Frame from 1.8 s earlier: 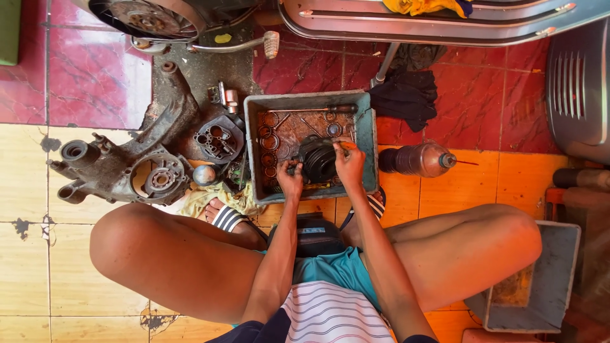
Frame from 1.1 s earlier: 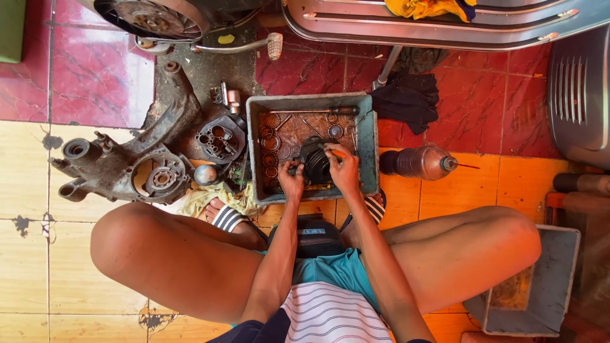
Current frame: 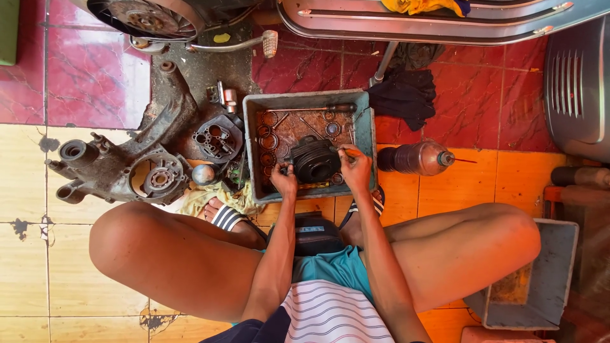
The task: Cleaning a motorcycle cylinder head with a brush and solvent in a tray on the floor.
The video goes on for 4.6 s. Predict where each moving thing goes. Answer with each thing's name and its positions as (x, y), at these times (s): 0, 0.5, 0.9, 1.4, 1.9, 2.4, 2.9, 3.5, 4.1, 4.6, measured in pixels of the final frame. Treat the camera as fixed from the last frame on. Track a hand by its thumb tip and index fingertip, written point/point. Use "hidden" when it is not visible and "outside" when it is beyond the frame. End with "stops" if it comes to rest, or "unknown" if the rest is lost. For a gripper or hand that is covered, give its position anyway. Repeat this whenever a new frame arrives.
black finned engine cylinder: (314, 160) (312, 160) (309, 160) (305, 162) (302, 162) (301, 162) (301, 162) (302, 159) stops
orange-handled brush: (350, 152) (352, 153) (349, 155) (336, 155) (338, 155) (337, 156) (332, 163) (323, 172) (337, 172) (313, 192)
left hand: (290, 165)/(287, 165) (289, 166)/(285, 166) (286, 166)/(281, 167) (277, 169)/(276, 168) (274, 169)/(274, 169) (273, 169)/(274, 170) (272, 165)/(271, 162) (282, 156)/(280, 154) (295, 157)/(292, 151) (293, 162)/(296, 149)
right hand: (339, 150)/(339, 149) (345, 149)/(345, 147) (341, 151)/(341, 151) (327, 151)/(327, 149) (328, 153)/(327, 152) (328, 154)/(327, 153) (320, 162)/(319, 161) (310, 174)/(310, 166) (322, 168)/(322, 163) (308, 189)/(302, 182)

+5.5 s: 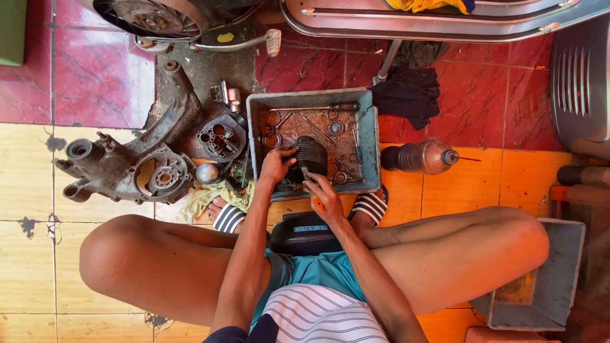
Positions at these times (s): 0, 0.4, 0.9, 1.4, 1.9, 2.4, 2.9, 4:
orange-handled brush: (315, 192) (316, 195) (319, 195) (319, 194) (343, 164) (326, 147) (334, 155) (341, 160)
right hand: (311, 188)/(303, 181) (311, 191)/(305, 186) (314, 191)/(310, 184) (313, 188)/(312, 182) (330, 157)/(331, 155) (313, 152)/(316, 148) (323, 155)/(325, 152) (329, 161)/(333, 158)

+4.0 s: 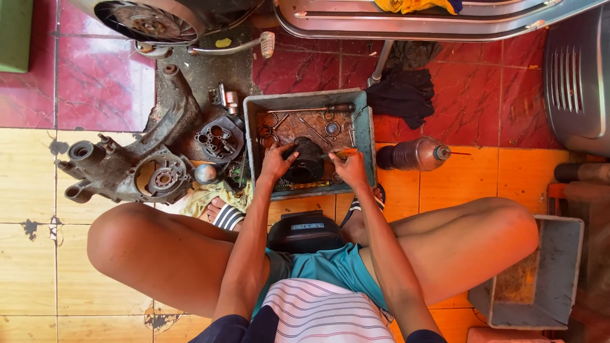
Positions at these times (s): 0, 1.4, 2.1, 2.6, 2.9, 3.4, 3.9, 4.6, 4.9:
left hand: (298, 154)/(294, 145) (300, 162)/(297, 145) stops

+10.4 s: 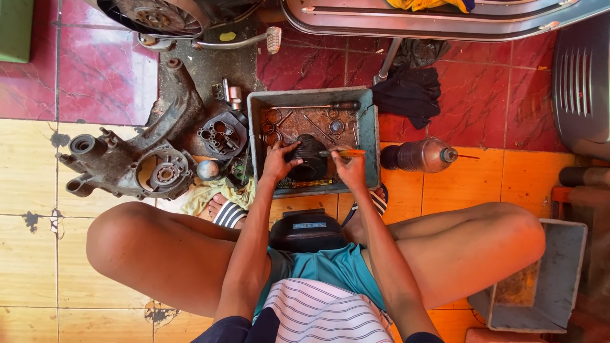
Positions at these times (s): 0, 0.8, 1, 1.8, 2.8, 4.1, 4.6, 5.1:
orange-handled brush: (342, 153) (336, 156) (334, 158) (334, 158) (346, 156) (347, 154) (339, 158) (331, 164)
right hand: (331, 153)/(332, 151) (321, 155)/(322, 153) (324, 157)/(323, 154) (321, 155)/(321, 151) (336, 155)/(339, 153) (335, 156)/(339, 151) (326, 160)/(327, 158) (320, 165)/(321, 160)

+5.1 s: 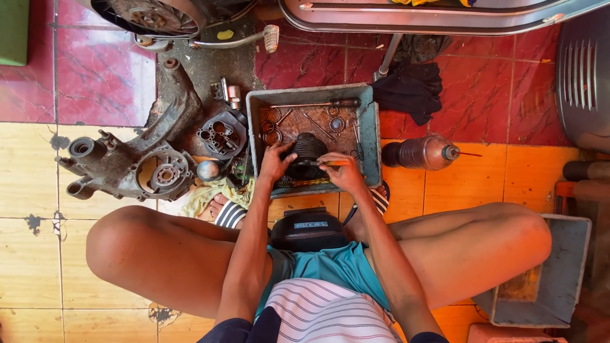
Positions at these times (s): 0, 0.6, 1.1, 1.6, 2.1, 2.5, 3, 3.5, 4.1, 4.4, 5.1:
orange-handled brush: (329, 163) (319, 170) (310, 180) (311, 179) (310, 180) (309, 185) (314, 183) (327, 173) (337, 161) (342, 155) (349, 156)
right hand: (318, 164)/(319, 159) (305, 170)/(304, 165) (301, 179)/(298, 175) (301, 177)/(297, 172) (300, 179)/(295, 173) (302, 182)/(294, 177) (303, 179)/(298, 174) (313, 166)/(313, 162) (323, 159)/(325, 158) (329, 153)/(330, 151) (336, 155)/(340, 151)

